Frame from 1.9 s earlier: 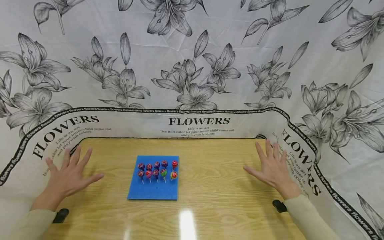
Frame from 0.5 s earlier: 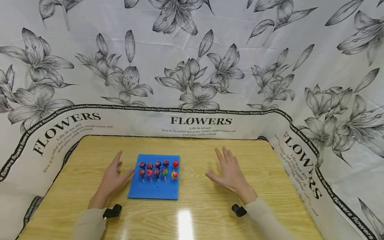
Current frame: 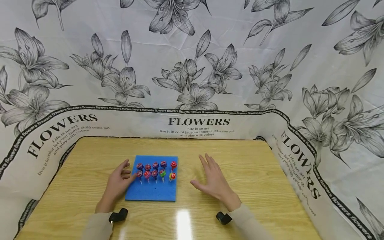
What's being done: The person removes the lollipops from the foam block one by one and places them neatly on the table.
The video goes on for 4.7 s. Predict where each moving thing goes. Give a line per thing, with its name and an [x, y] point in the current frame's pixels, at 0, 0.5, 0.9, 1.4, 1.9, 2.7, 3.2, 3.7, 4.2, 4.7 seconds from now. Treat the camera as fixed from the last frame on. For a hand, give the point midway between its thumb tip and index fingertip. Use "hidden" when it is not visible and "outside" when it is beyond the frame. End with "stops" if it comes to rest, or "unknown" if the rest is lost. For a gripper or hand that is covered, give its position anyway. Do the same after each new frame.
yellow lollipop: [173, 177] [173, 177] [173, 177] [173, 177] [173, 177] [173, 176] [177, 171] [187, 168] [192, 169] [193, 172]
right hand: [201, 167] [186, 174] [180, 176] [178, 176] [178, 176] [178, 175] [182, 171] [191, 167] [196, 167] [197, 171]

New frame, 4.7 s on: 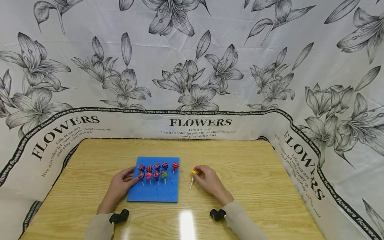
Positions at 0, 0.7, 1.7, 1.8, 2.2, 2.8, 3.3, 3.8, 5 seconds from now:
right hand: [199, 172] [199, 172] [199, 172] [199, 172] [199, 172] [199, 170] [196, 164] [186, 163] [181, 165]

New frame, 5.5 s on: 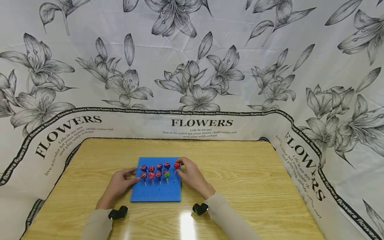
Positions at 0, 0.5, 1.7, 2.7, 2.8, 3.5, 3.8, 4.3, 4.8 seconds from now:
red lollipop: [177, 165] [177, 166] [181, 162] [201, 166] [202, 167] [202, 171] stops
right hand: [182, 166] [182, 166] [186, 161] [205, 164] [206, 166] [206, 170] stops

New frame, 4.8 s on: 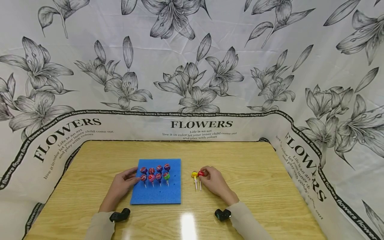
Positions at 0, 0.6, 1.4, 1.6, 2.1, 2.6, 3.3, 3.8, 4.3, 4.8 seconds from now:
green lollipop: [166, 177] [166, 177] [166, 177] [166, 177] [166, 177] [166, 177] [166, 177] [167, 178] [168, 176] [175, 171]
right hand: [205, 173] [205, 172] [204, 162] [199, 160] [184, 166] [177, 173] [173, 176] [173, 177] [174, 175] [181, 171]

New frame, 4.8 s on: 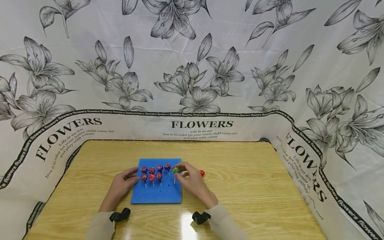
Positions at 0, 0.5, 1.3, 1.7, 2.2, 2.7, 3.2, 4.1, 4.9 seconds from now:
green lollipop: [175, 171] [192, 169] [210, 169] [210, 172] [207, 172] stops
right hand: [181, 170] [197, 168] [216, 168] [215, 171] [212, 171] [214, 172] [213, 173] [211, 163] [185, 159]

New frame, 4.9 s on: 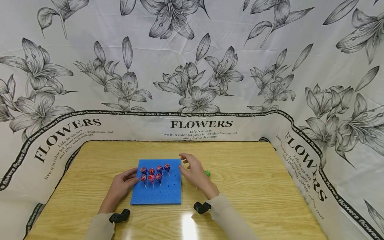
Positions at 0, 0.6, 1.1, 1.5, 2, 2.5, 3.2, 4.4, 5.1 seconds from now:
purple lollipop: [167, 168] [167, 168] [168, 168] [167, 167] [170, 163] [177, 162] [204, 160] [215, 173] [214, 174]
right hand: [185, 160] [173, 165] [173, 168] [173, 166] [176, 163] [183, 160] [208, 159] [221, 171] [219, 173]

